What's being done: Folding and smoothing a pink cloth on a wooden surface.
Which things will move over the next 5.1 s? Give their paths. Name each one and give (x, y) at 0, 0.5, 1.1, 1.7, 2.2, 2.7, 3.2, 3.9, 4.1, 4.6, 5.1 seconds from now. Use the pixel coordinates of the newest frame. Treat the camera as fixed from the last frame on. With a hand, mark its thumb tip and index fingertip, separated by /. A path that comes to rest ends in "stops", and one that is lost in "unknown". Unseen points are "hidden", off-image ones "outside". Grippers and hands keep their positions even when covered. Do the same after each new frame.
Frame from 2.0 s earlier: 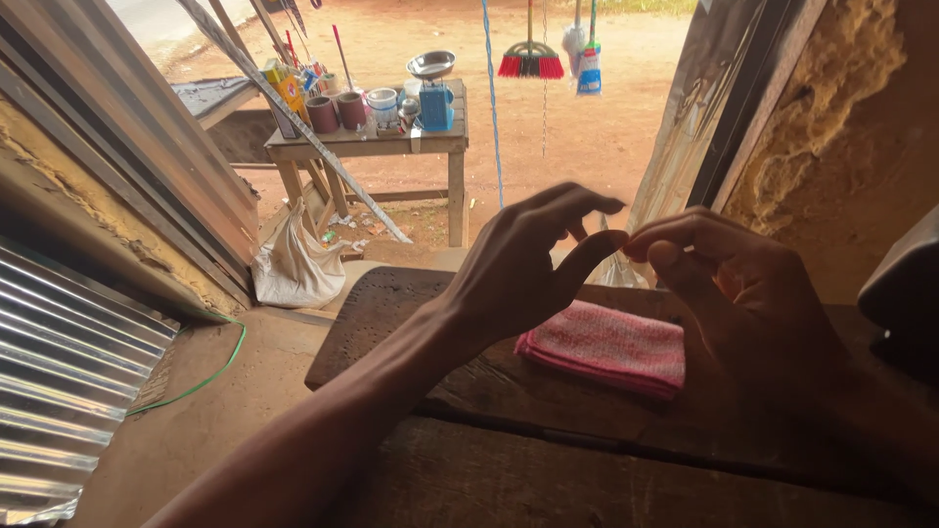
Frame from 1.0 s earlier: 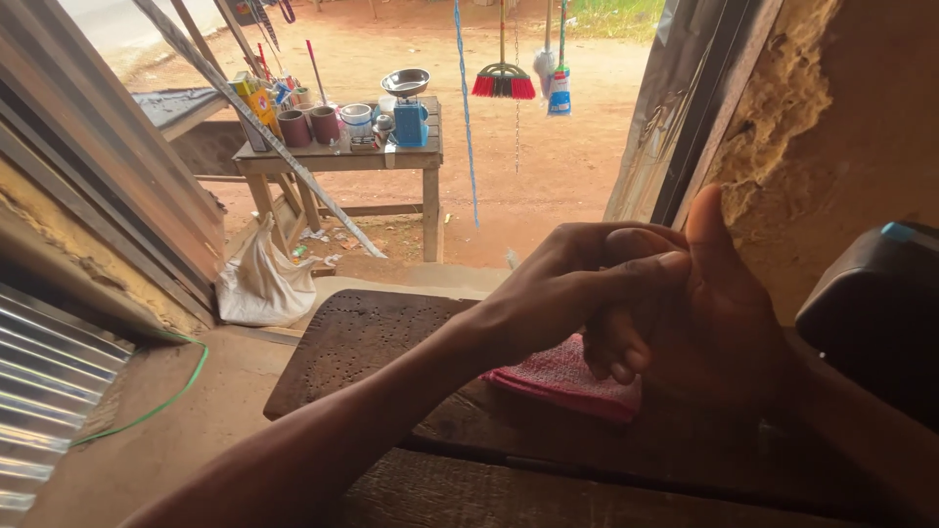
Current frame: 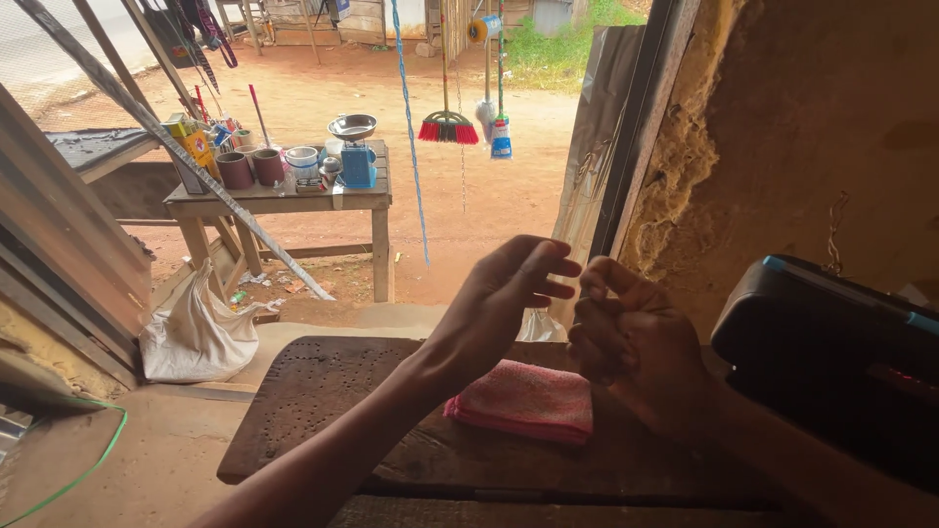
left hand: (546, 248)/(569, 257) (541, 245)/(606, 296) (621, 329)/(621, 310) (614, 308)/(620, 315) (609, 349)/(609, 353) (623, 346)/(609, 330) (606, 330)/(611, 339) (568, 261)/(551, 279) (524, 231)/(559, 277) (517, 226)/(599, 308) (446, 207)/(553, 284)
right hand: (608, 336)/(599, 296) (605, 294)/(563, 308) (633, 224)/(572, 284) (645, 218)/(574, 294) (659, 218)/(583, 302) (680, 209)/(602, 268) (667, 229)/(575, 262) (609, 251)/(594, 240) (571, 292)/(542, 265) (535, 330)/(505, 309) (533, 339)/(508, 318)

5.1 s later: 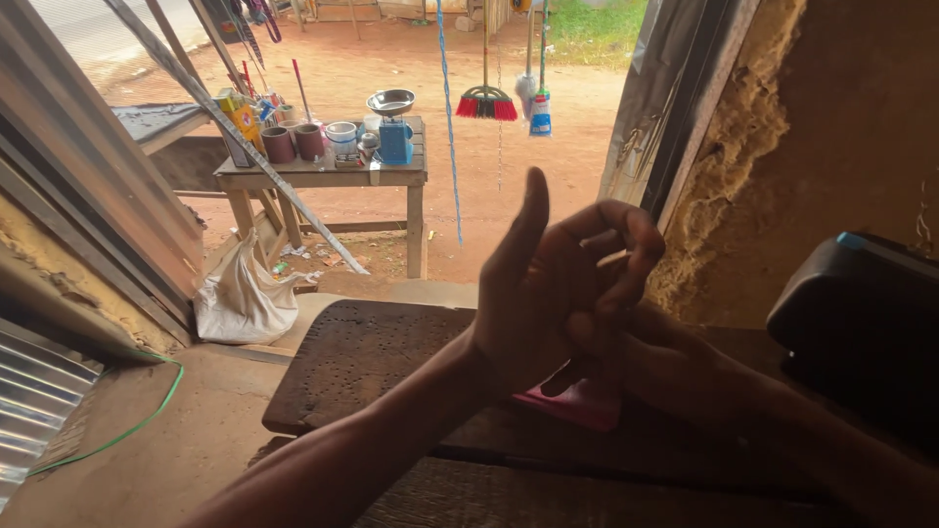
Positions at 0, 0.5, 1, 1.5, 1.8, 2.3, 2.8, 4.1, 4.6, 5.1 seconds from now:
left hand: (518, 170)/(635, 257) (562, 181)/(657, 252) (625, 218)/(695, 293) (611, 214)/(664, 292) (617, 219)/(637, 243) (507, 222)/(502, 226) (627, 231)/(650, 240) (700, 269)/(695, 297) (731, 299)/(709, 282) (709, 304)/(700, 319)
right hand: (596, 318)/(566, 296) (599, 317)/(560, 285) (617, 301)/(581, 276) (621, 286)/(583, 264) (673, 246)/(613, 252) (659, 299)/(639, 259) (667, 315)/(669, 278) (736, 185)/(655, 259) (763, 182)/(686, 259) (773, 186)/(686, 263)

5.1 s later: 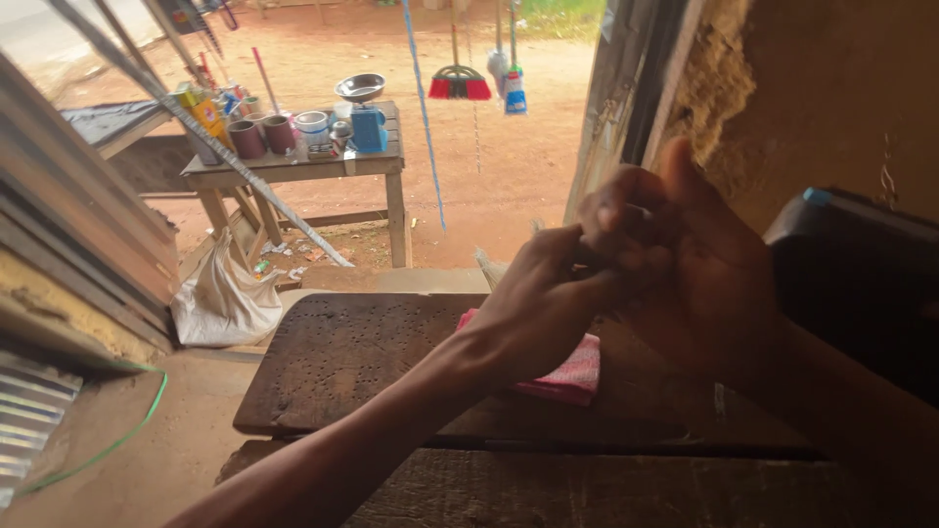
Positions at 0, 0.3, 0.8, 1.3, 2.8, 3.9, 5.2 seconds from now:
folded pink cloth: (558, 370) (558, 370) (558, 370) (562, 383) (535, 346) (526, 353) (391, 348)
left hand: (649, 267)/(647, 283) (648, 261)/(660, 251) (629, 242)/(640, 267) (625, 347)/(623, 275) (567, 335)/(589, 296) (577, 322)/(576, 279) (455, 310)/(463, 269)
right hand: (700, 141)/(620, 227) (716, 122)/(639, 199) (705, 118)/(629, 205) (644, 188)/(607, 227) (594, 226)/(570, 250) (573, 245)/(556, 275) (555, 251)/(543, 284)

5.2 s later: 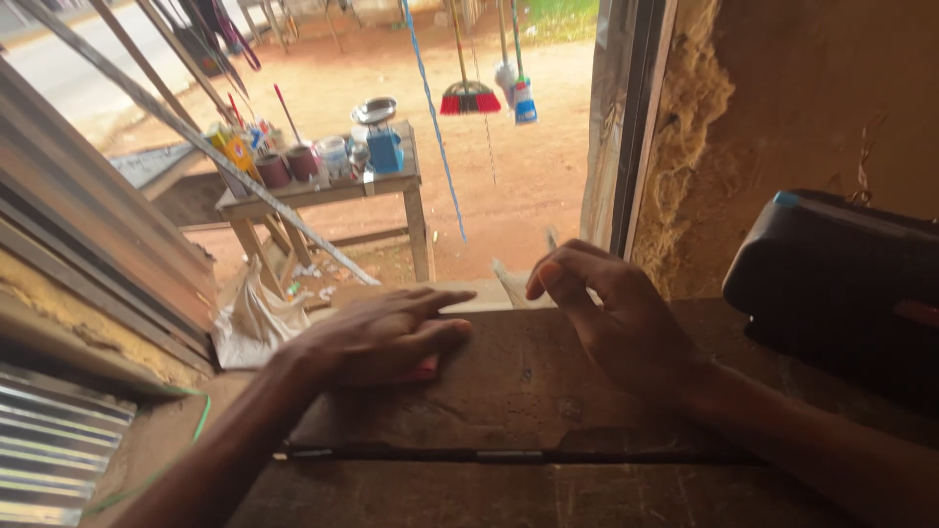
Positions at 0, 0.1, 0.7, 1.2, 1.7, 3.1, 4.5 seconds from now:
folded pink cloth: (408, 364) (437, 370) (383, 358) (449, 374) (417, 368) (379, 349) (461, 358)
left hand: (461, 328)/(470, 288) (489, 335)/(494, 287) (422, 345)/(435, 288) (489, 331)/(487, 272) (460, 332)/(461, 268) (419, 315)/(421, 269) (503, 317)/(505, 282)
right hand: (545, 271)/(539, 300) (548, 274)/(541, 302) (557, 260)/(543, 291) (558, 257)/(542, 289) (557, 263)/(545, 296) (558, 259)/(545, 293) (556, 256)/(546, 282)

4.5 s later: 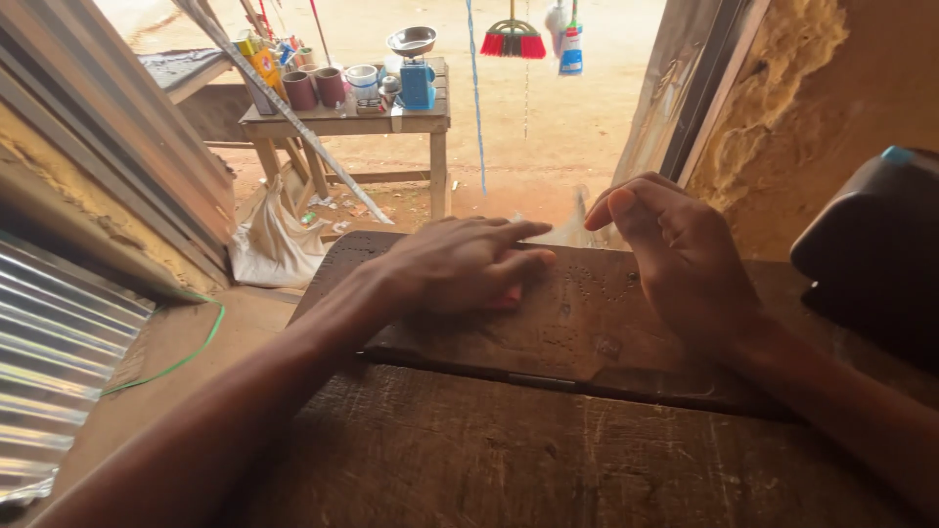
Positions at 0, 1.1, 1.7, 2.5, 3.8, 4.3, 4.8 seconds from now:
folded pink cloth: (491, 296) (527, 308) (441, 287) (545, 292) (381, 274) (364, 260) (478, 247)
left hand: (544, 257)/(544, 226) (582, 278)/(578, 236) (495, 254)/(489, 220) (502, 119)/(525, 89) (637, 263)/(610, 266) (634, 247)/(600, 255) (637, 226)/(611, 237)
right hand: (617, 195)/(597, 225) (622, 206)/(603, 237) (622, 206)/(602, 236) (553, 302)/(519, 259) (374, 259)/(375, 241) (404, 266)/(393, 235) (534, 299)/(516, 288)

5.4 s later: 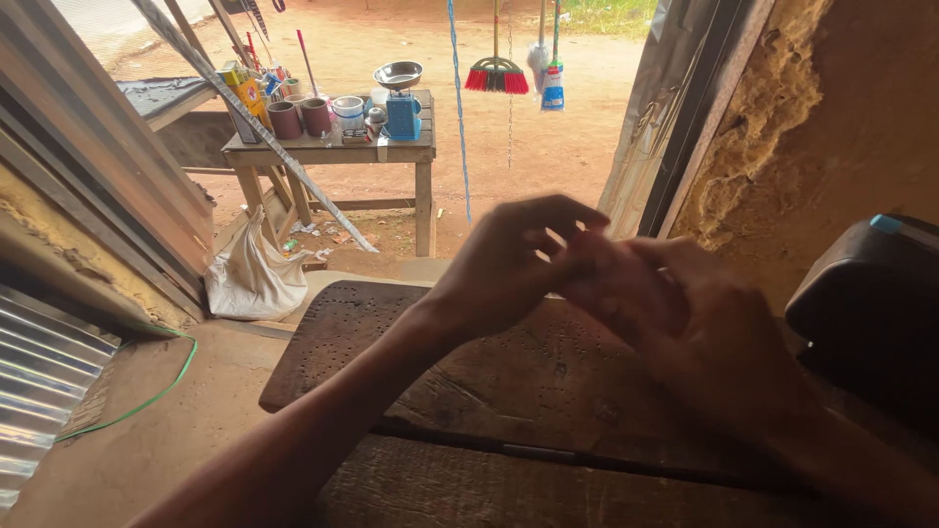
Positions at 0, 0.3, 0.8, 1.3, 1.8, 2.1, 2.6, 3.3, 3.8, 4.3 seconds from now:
folded pink cloth: (628, 283) (606, 259) (594, 261) (600, 263) (603, 267) (594, 275) (605, 323) (587, 324) (581, 246) (597, 220)
left hand: (591, 248)/(605, 226) (567, 212)/(569, 198) (549, 193)/(555, 195) (559, 198)/(559, 214) (559, 201)/(561, 212) (545, 212)/(547, 218) (565, 270)/(574, 259) (585, 275)/(597, 258) (558, 196)/(561, 203) (502, 181)/(554, 157)
right hand: (608, 297)/(621, 241) (615, 294)/(621, 280) (620, 298)/(618, 288) (639, 283)/(630, 266) (654, 269)/(637, 267) (643, 279)/(632, 267) (635, 297)/(624, 291) (614, 309)/(616, 285) (626, 309)/(622, 242) (661, 257)/(665, 201)

